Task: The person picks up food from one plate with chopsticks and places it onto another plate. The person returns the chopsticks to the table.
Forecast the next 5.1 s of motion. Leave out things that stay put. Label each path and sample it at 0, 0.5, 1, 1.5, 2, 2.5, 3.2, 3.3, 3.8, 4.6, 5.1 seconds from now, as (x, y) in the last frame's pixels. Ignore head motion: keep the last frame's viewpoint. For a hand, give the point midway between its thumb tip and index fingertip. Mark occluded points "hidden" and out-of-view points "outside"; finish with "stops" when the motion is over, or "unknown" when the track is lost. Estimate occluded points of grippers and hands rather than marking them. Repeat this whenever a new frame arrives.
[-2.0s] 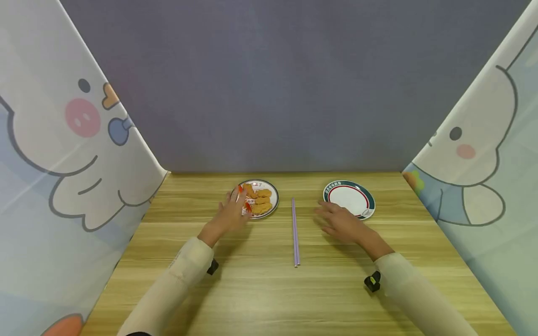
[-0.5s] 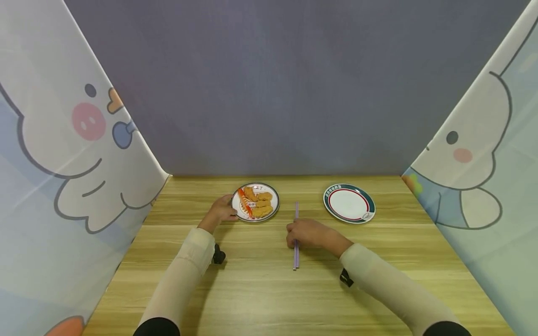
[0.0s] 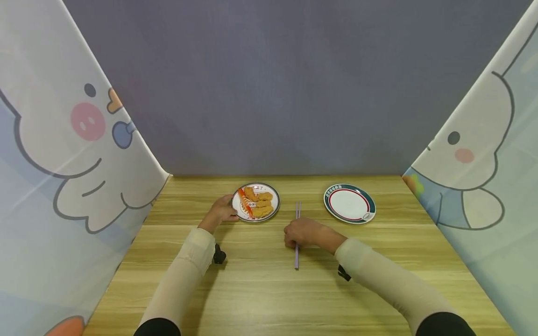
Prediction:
pair of purple chopsticks: (298, 235) (300, 227) (303, 217) (304, 205) (306, 205) (307, 199) (295, 190) (293, 191) (291, 193) (290, 199) (288, 200)

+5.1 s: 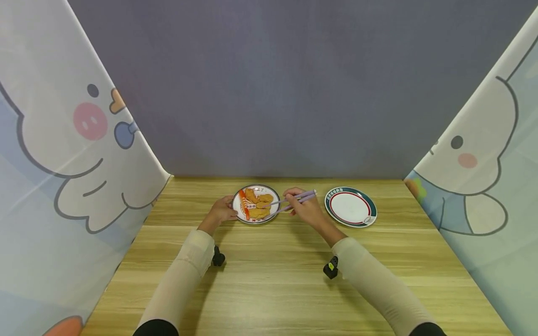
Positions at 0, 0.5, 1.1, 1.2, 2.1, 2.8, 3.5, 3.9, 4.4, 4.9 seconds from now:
pair of purple chopsticks: (288, 202) (287, 202) (290, 200) (292, 200) (308, 195) (337, 192) (364, 195) (380, 197) (382, 201) (382, 205)
long golden fried food piece: (259, 213) (258, 211) (259, 210) (259, 210) (269, 203) (294, 194) (320, 194) (335, 195) (338, 199) (339, 201)
right hand: (284, 198) (281, 199) (287, 195) (289, 194) (311, 188) (340, 185) (370, 189) (385, 191) (388, 196) (387, 199)

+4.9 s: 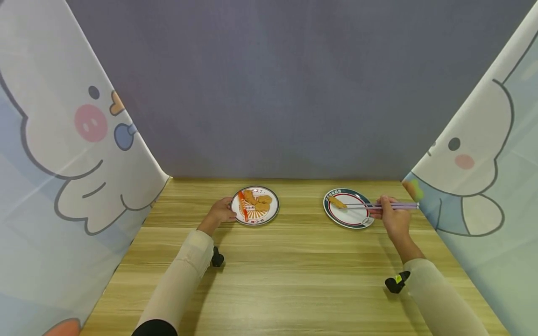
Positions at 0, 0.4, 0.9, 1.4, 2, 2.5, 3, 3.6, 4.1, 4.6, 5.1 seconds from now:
pair of purple chopsticks: (380, 206) (380, 206) (375, 199) (363, 194) (347, 193) (331, 193) (311, 196) (298, 199) (291, 199) stops
right hand: (385, 200) (385, 199) (381, 192) (366, 186) (350, 184) (333, 186) (314, 190) (298, 192) (290, 192) stops

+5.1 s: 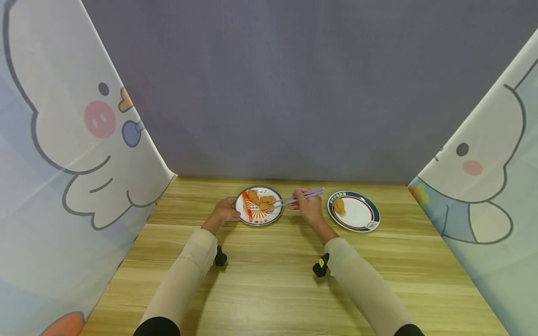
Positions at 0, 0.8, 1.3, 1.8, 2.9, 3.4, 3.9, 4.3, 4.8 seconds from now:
pair of purple chopsticks: (294, 199) (301, 198) (310, 197) (324, 196) (355, 196) (367, 197) (377, 200) (383, 202) (385, 205)
slender golden fried food piece: (266, 206) (268, 204) (276, 201) (288, 197) (316, 194) (328, 195) (337, 196) (345, 196) (350, 200)
right hand: (294, 193) (301, 192) (311, 191) (325, 189) (359, 189) (372, 191) (383, 192) (390, 195) (393, 199)

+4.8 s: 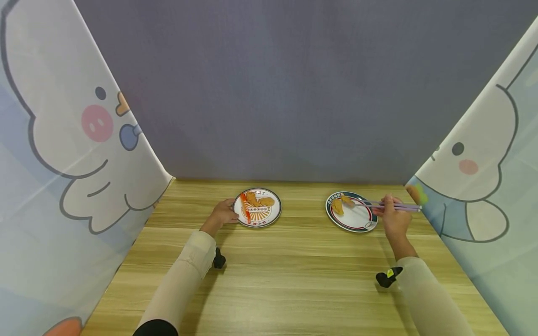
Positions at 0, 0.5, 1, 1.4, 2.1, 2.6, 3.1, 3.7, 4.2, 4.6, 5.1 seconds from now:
pair of purple chopsticks: (382, 205) (383, 207) (383, 206) (378, 202) (361, 197) (346, 195) (330, 195) (312, 195) (301, 195) (295, 196) (292, 196)
right hand: (390, 199) (389, 200) (390, 198) (384, 194) (366, 190) (350, 188) (333, 187) (313, 187) (302, 188) (298, 189) (295, 190)

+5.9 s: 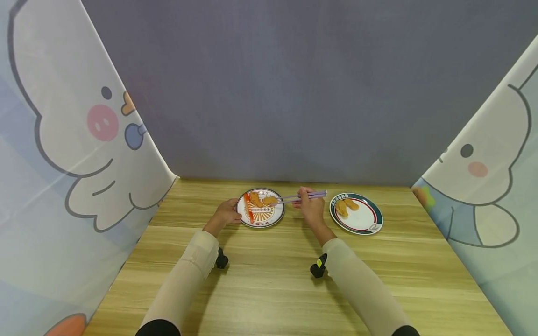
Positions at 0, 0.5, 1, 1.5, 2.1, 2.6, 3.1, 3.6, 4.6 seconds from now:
pair of purple chopsticks: (297, 198) (304, 197) (311, 197) (318, 196) (329, 193) (339, 194) (349, 195) (359, 197) (382, 203)
small golden fried nugget: (270, 201) (273, 199) (277, 198) (282, 195) (290, 191) (299, 189) (307, 189) (316, 189) (320, 208)
right hand: (299, 192) (307, 191) (313, 190) (322, 189) (335, 187) (346, 186) (356, 188) (369, 190) (389, 195)

